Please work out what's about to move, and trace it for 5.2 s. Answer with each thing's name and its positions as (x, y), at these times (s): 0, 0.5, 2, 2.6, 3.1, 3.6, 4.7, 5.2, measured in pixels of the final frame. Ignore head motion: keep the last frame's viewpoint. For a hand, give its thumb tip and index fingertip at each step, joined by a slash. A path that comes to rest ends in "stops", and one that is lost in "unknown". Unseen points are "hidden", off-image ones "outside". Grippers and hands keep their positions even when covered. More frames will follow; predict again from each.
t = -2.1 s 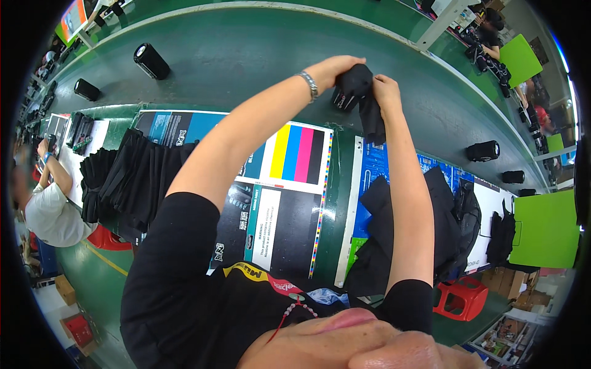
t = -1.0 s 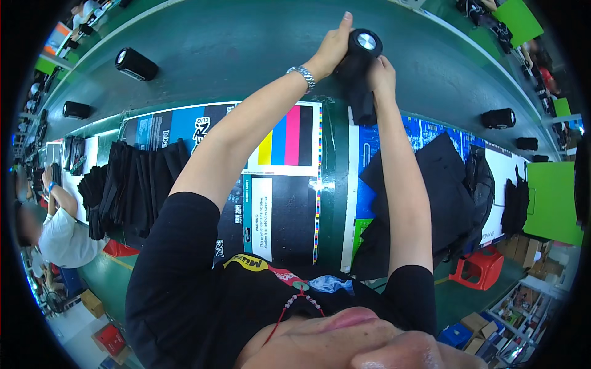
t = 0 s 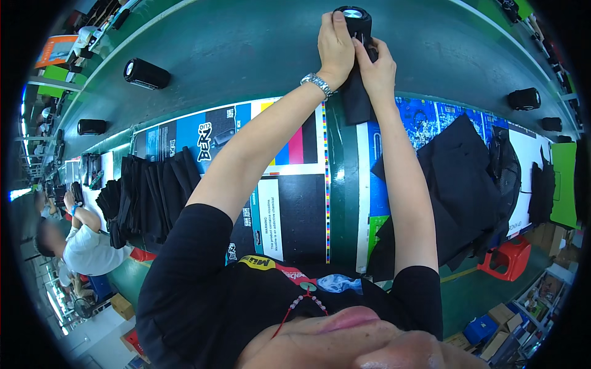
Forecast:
black cylindrical speaker: (352, 39) (351, 46) (323, 55) (319, 52) (302, 60) (291, 44) (350, 47) (362, 43)
black fabric sleeve: (356, 39) (354, 35) (322, 55) (319, 54) (300, 63) (289, 46) (340, 21) (360, 15)
black fabric sleeve: (356, 103) (360, 109) (343, 113) (351, 111) (351, 125) (340, 119) (371, 105) (384, 105)
left hand: (339, 17)/(341, 19) (345, 39)/(330, 28) outside/(332, 13) (289, 17)/(335, 32) (253, 16)/(314, 24) (235, 33)/(281, 15) (331, 14)/(330, 9) (365, 10)/(358, 8)
right hand: (353, 41)/(370, 39) (357, 38)/(357, 48) (318, 63)/(337, 48) (320, 67)/(331, 59) (310, 83)/(314, 68) (293, 68)/(312, 39) (345, 44)/(363, 32) (355, 45)/(368, 41)

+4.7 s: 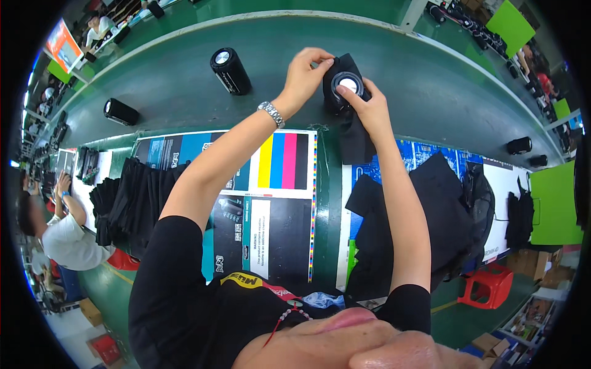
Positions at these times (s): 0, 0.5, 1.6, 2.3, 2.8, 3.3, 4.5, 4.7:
black cylindrical speaker: (344, 92) (359, 90) (378, 95) (424, 107) stops
black fabric sleeve: (339, 68) (356, 64) (375, 105) hidden hidden hidden hidden hidden
black fabric sleeve: hidden hidden hidden hidden (244, 139) (280, 153) (334, 55) (330, 63)
black fabric sleeve: (356, 143) (367, 144) (373, 123) (372, 142) (289, 193) (294, 212) (342, 106) (339, 108)
left hand: (332, 62)/(333, 57) (361, 61)/(355, 59) (356, 60)/(378, 77) (354, 104)/(356, 113) (226, 129)/(236, 126) (252, 161)/(266, 153) (318, 43)/(317, 45) (314, 52)/(319, 57)
right hand: (340, 89)/(356, 79) (348, 91)/(360, 88) (384, 68)/(379, 74) (398, 92)/(388, 96) (296, 147)/(295, 141) (297, 151)/(298, 141) (353, 51)/(354, 51) (345, 54)/(343, 61)

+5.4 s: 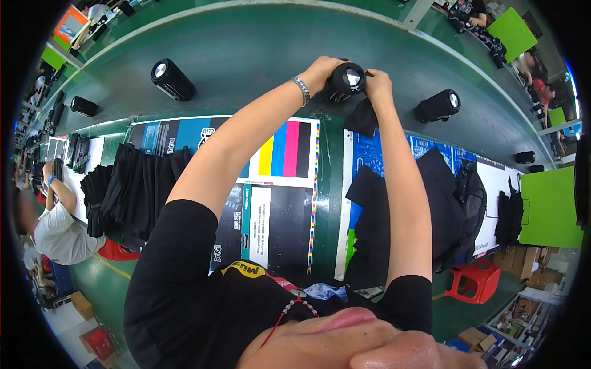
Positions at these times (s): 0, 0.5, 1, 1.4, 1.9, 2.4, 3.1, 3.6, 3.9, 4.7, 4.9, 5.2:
black cylindrical speaker: (344, 83) (351, 75) (341, 64) (317, 71) (330, 82) (362, 92) (383, 102) (383, 99) (386, 95) (421, 113) stops
black fabric sleeve: (345, 78) (347, 80) (343, 65) (323, 71) (341, 60) (351, 87) (386, 102) (383, 106) (384, 104) hidden hidden hidden
black fabric sleeve: hidden hidden hidden hidden hidden hidden hidden hidden hidden hidden (252, 149) (240, 146)
black fabric sleeve: (361, 119) (364, 122) (341, 139) (341, 142) (380, 114) (361, 132) (412, 126) hidden hidden (290, 150) (271, 181) (285, 191)
left hand: (352, 59)/(352, 67) (335, 59)/(335, 57) (312, 30)/(354, 39) (291, 56)/(316, 53) (332, 46)/(340, 44) (363, 65)/(358, 62) (396, 85)/(398, 75) (377, 59)/(393, 78) (373, 68)/(380, 81) (286, 124)/(290, 123) (237, 125)/(245, 125) (220, 128)/(227, 126)
right hand: (357, 72)/(363, 72) (361, 79)/(363, 76) (339, 83)/(346, 81) (333, 76)/(345, 81) (321, 89)/(340, 60) (357, 88)/(372, 83) (399, 108)/(399, 101) (401, 66)/(392, 75) (396, 71)/(394, 78) (298, 114)/(299, 104) (271, 135)/(270, 126) (297, 134)/(294, 146)

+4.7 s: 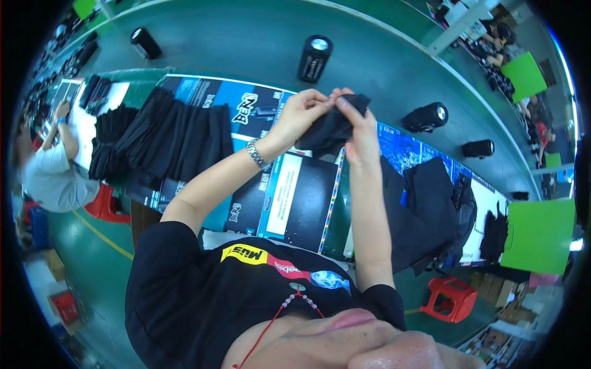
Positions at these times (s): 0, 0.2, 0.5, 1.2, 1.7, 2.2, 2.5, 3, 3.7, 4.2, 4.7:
black cylindrical speaker: (314, 58) (314, 58) (314, 58) (314, 58) (314, 58) (314, 58) (365, 75) (371, 81) (376, 90) (361, 61) (342, 66)
black fabric sleeve: hidden (293, 121) (282, 117) (308, 134) (349, 74) (355, 57) (360, 68) (365, 79) (363, 95) (354, 60) (340, 49)
black fabric sleeve: (328, 127) (300, 154) (312, 165) (332, 146) (361, 116) (366, 101) (374, 116) (383, 125) (366, 119) (349, 113) (357, 112)
left hand: (330, 104)/(332, 105) (283, 96)/(289, 99) (265, 96)/(270, 96) (307, 115)/(313, 109) (339, 64)/(342, 64) (346, 51)/(344, 57) (347, 56)/(345, 65) (355, 67)/(358, 69) (365, 66)/(363, 66) (344, 50)/(340, 48) (351, 43)/(349, 39)
right hand: (345, 98)/(343, 92) (312, 111)/(310, 105) (334, 117)/(329, 126) (322, 124)/(324, 109) (373, 72)/(375, 73) (371, 63)/(368, 66) (371, 77)/(367, 81) (374, 84)/(373, 89) (377, 99)/(378, 95) (370, 64)/(363, 72) (332, 73)/(356, 58)

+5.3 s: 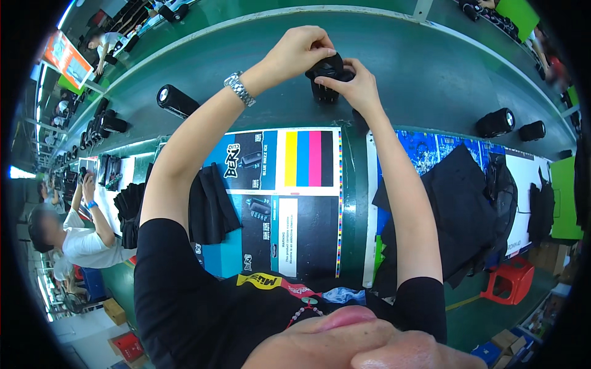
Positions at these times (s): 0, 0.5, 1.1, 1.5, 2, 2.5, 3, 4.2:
black cylindrical speaker: (328, 83) (343, 82) (351, 78) (331, 98) stops
black fabric sleeve: (328, 67) (344, 64) (357, 87) hidden hidden hidden hidden hidden
black fabric sleeve: (358, 120) (390, 106) (404, 106) (415, 107) (273, 136) (237, 171) (217, 192) (256, 75)
left hand: (328, 49)/(323, 46) (301, 25)/(314, 30) (327, 56)/(350, 64) (305, 64)/(318, 67) (259, 140)/(262, 136) (224, 177)/(217, 163) (201, 190)/(204, 184) (237, 75)/(241, 82)
right hand: (319, 81)/(341, 63) (368, 59)/(371, 62) (365, 60)/(361, 66) (443, 76)/(428, 81) (303, 120)/(302, 122) (239, 147)/(237, 148) (225, 172)/(222, 168) (271, 64)/(267, 68)

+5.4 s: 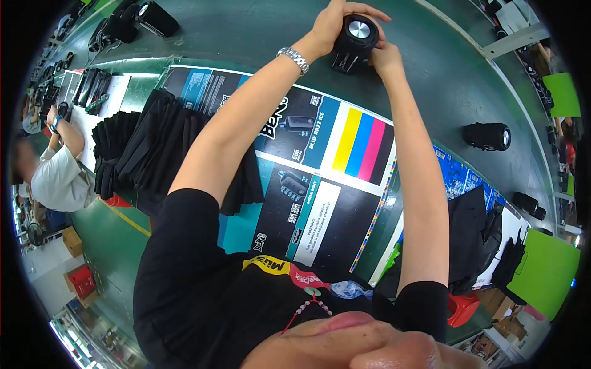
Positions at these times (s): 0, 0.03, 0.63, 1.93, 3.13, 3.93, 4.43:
black cylindrical speaker: (354, 43) (350, 43) (363, 36) (435, 89) (422, 86) (440, 118) (440, 118)
black fabric sleeve: (355, 44) (352, 44) (356, 35) (396, 52) (408, 88) hidden hidden
bunch of black fabric sleeves: (244, 180) (244, 180) (244, 180) (244, 180) (244, 180) (230, 175) (235, 167)
left hand: outside/(382, 11) outside/(380, 15) (321, 0)/(367, 8) (418, 45)/(410, 41) (408, 43)/(417, 62) (240, 151)/(232, 143) (210, 131)/(215, 123)
right hand: (364, 46)/(363, 46) (364, 45)/(362, 44) (393, 47)/(362, 48) (404, 68)/(418, 61) (427, 67)/(420, 64) (268, 134)/(283, 118) (261, 139)/(268, 115)

